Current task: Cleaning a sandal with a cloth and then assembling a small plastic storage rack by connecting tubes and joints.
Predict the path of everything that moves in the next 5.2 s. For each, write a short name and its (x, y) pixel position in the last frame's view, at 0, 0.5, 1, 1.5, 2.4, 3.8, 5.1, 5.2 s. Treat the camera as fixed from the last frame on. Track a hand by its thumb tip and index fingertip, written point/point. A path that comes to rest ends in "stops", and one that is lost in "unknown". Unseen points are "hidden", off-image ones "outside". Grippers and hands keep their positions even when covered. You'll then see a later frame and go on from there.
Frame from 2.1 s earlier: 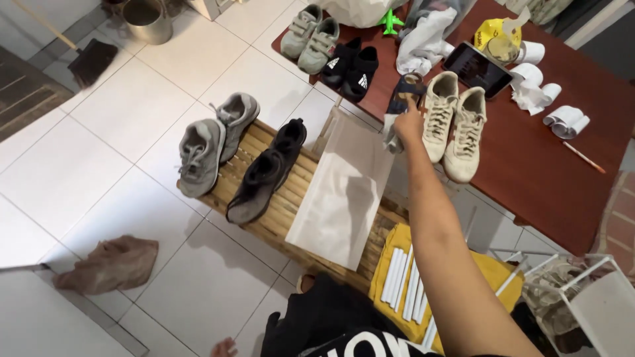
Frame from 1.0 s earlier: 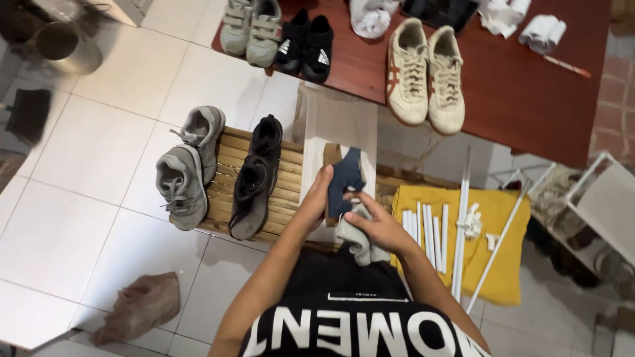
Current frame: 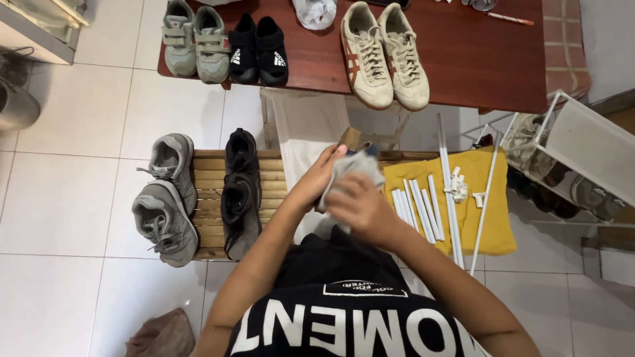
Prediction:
navy blue sandal: (349, 147) (333, 179) (337, 182) (332, 181) (311, 138) (326, 167) (346, 190) (342, 191)
light grey cleaning cloth: (352, 175) (367, 148) (386, 149) (387, 169) (358, 166) (388, 157) (392, 151) (375, 160)
left hand: (349, 142)/(347, 143) (339, 146)/(346, 162) (326, 151)/(345, 168) (313, 147)/(345, 160) (278, 128)/(298, 126) (297, 135)/(336, 141) (337, 169)/(346, 147) (335, 171)/(345, 148)
right hand: (340, 201)/(331, 200) (371, 170)/(358, 171) (402, 163)/(377, 157) (391, 170)/(380, 153) (352, 184)/(353, 160) (395, 172)/(377, 164) (406, 181)/(379, 177) (393, 185)/(367, 181)

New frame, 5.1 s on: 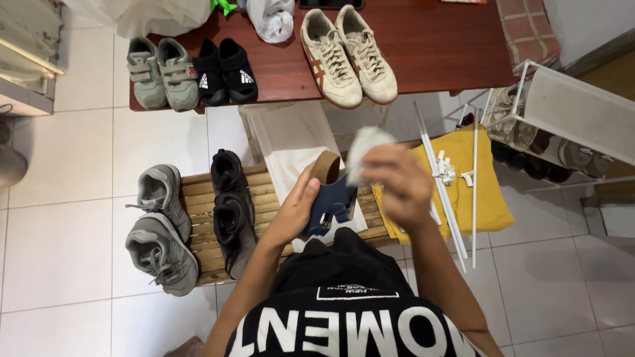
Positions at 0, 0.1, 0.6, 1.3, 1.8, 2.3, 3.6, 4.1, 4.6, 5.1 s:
navy blue sandal: (329, 195) (326, 197) (323, 195) (327, 214) (330, 210) (304, 181) (253, 156) (269, 185) (311, 218) (412, 285)
light grey cleaning cloth: (365, 151) (351, 163) (369, 186) (330, 162) (353, 153) (342, 181) (288, 168) (302, 212) (340, 243) (457, 313)
left hand: (317, 177)/(323, 154) (316, 179)/(322, 155) (303, 182)/(315, 158) (310, 182)/(324, 168) (318, 186)/(332, 172) (270, 153)/(306, 150) (241, 161)/(227, 169) (235, 171)/(269, 165) (289, 186)/(325, 195) (403, 244)/(426, 256)
right hand: (384, 178)/(357, 178) (373, 183)/(346, 184) (376, 182)/(358, 169) (332, 185)/(322, 192) (374, 157)/(347, 157) (341, 187)/(325, 170) (286, 199)/(262, 186) (320, 236)/(301, 225) (354, 258)/(330, 248) (471, 333)/(454, 319)

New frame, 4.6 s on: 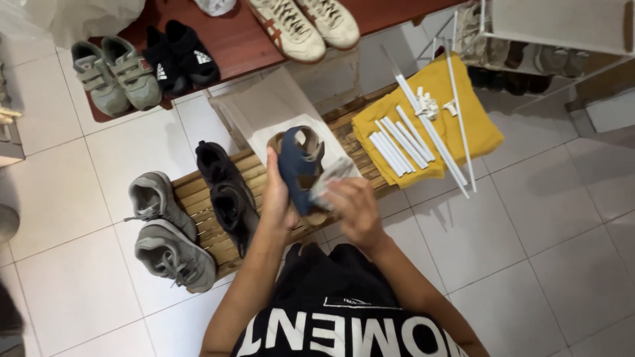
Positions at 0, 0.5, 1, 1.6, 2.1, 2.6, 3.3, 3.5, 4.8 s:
navy blue sandal: (301, 174) (412, 211) (520, 238) (583, 235) (593, 179) (624, 128) outside (605, 155) (522, 66)
light grey cleaning cloth: (332, 185) (459, 221) (592, 268) (628, 280) outside (634, 218) outside outside (514, 87)
left hand: (269, 147)/(308, 148) (394, 173)/(420, 181) (511, 207)/(516, 214) (590, 219)/(537, 208) (601, 167)/(561, 169) (624, 100)/(607, 104) (621, 122)/(608, 123) (587, 162)/(577, 169) (546, 234)/(517, 236)
right hand: (350, 197)/(324, 193) (476, 236)/(458, 226) (600, 283)/(601, 262) (608, 290)/(596, 275) outside/(626, 196) outside outside outside/(622, 163) (523, 66)/(520, 68)

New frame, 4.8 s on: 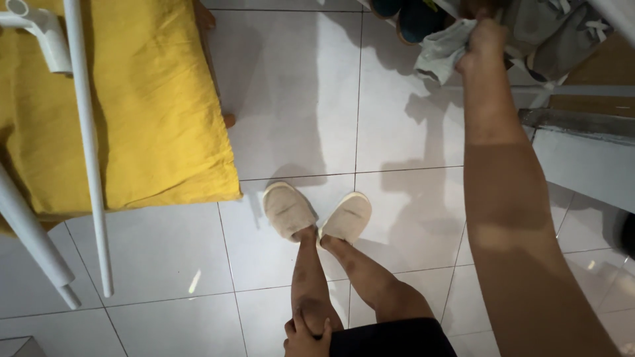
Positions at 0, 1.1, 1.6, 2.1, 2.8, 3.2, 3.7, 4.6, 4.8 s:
light grey cleaning cloth: (443, 52) (356, 333) (408, 272) outside outside outside outside outside outside
left hand: (329, 321)/(295, 306) outside/(289, 349) unknown
right hand: (482, 9)/(477, 12) (351, 279)/(343, 285) (388, 236)/(377, 219) (265, 316)/(274, 317) outside outside outside (25, 260)/(55, 256) (3, 281)/(30, 273)

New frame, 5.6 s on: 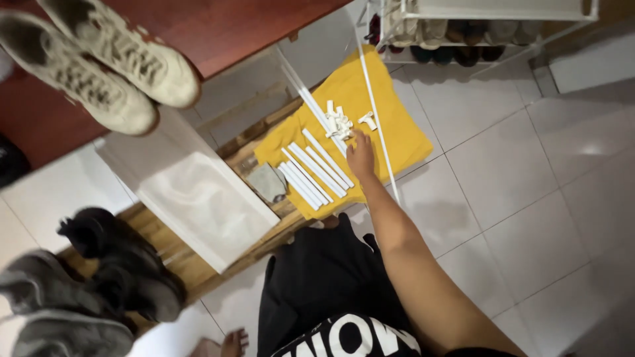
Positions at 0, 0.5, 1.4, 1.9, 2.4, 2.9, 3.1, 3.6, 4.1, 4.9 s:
white plastic corner joint: hidden hidden (257, 239) (244, 278) (236, 282) (174, 263) (152, 262) (102, 288) (83, 291) (174, 263)
short white tube: hidden hidden hidden (305, 146) (308, 146) (207, 205) (178, 238) (140, 276) (140, 272) (228, 226)
left hand: (236, 316)/(247, 318) (262, 291)/(268, 293) (242, 225)/(263, 212) (234, 271)/(236, 261) (220, 283)/(231, 267) (155, 259)/(165, 254) (136, 254)/(141, 251) (95, 279)/(97, 274) (87, 276)/(91, 269) (187, 249)/(187, 245)
right hand: (351, 145)/(351, 129) (346, 136)/(346, 128) (256, 240)/(244, 227) (304, 165)/(306, 159) (304, 162)/(308, 157) (230, 213)/(216, 210) (207, 242)/(192, 238) (159, 297)/(138, 287) (172, 286)/(147, 280) (272, 208)/(245, 216)

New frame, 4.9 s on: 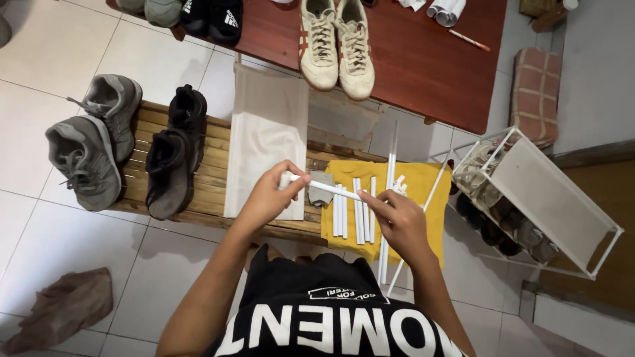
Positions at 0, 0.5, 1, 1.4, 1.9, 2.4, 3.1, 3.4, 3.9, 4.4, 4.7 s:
white plastic corner joint: (288, 179) (268, 158) (205, 154) (215, 151) (273, 118) (254, 152) (223, 166) (194, 182) (176, 157) (190, 129) (201, 134)
short white tube: (334, 190) (315, 173) (252, 176) (257, 178) (302, 164) (288, 190) (277, 199) (257, 199) (243, 178) (259, 161) (277, 162)
white plastic corner joint: hidden hidden hidden hidden hidden hidden hidden hidden (373, 196) (336, 186) (348, 189)
left hand: (308, 178)/(304, 177) (287, 150)/(280, 164) (227, 150)/(216, 157) (235, 157)/(225, 153) (278, 174)/(254, 139) (304, 205)/(304, 202) (290, 204)/(290, 205) (272, 201)/(267, 203) (256, 178)/(252, 181) (268, 157)/(266, 156) (285, 158)/(285, 156)
right hand: (375, 203)/(359, 192) (351, 188)/(338, 179) (274, 194)/(266, 177) (268, 195)/(263, 180) (321, 201)/(317, 193) (321, 218)/(315, 205) (386, 196)/(389, 191) (386, 194)/(394, 190) (367, 194)/(369, 192) (343, 170)/(338, 180) (353, 169)/(348, 179)

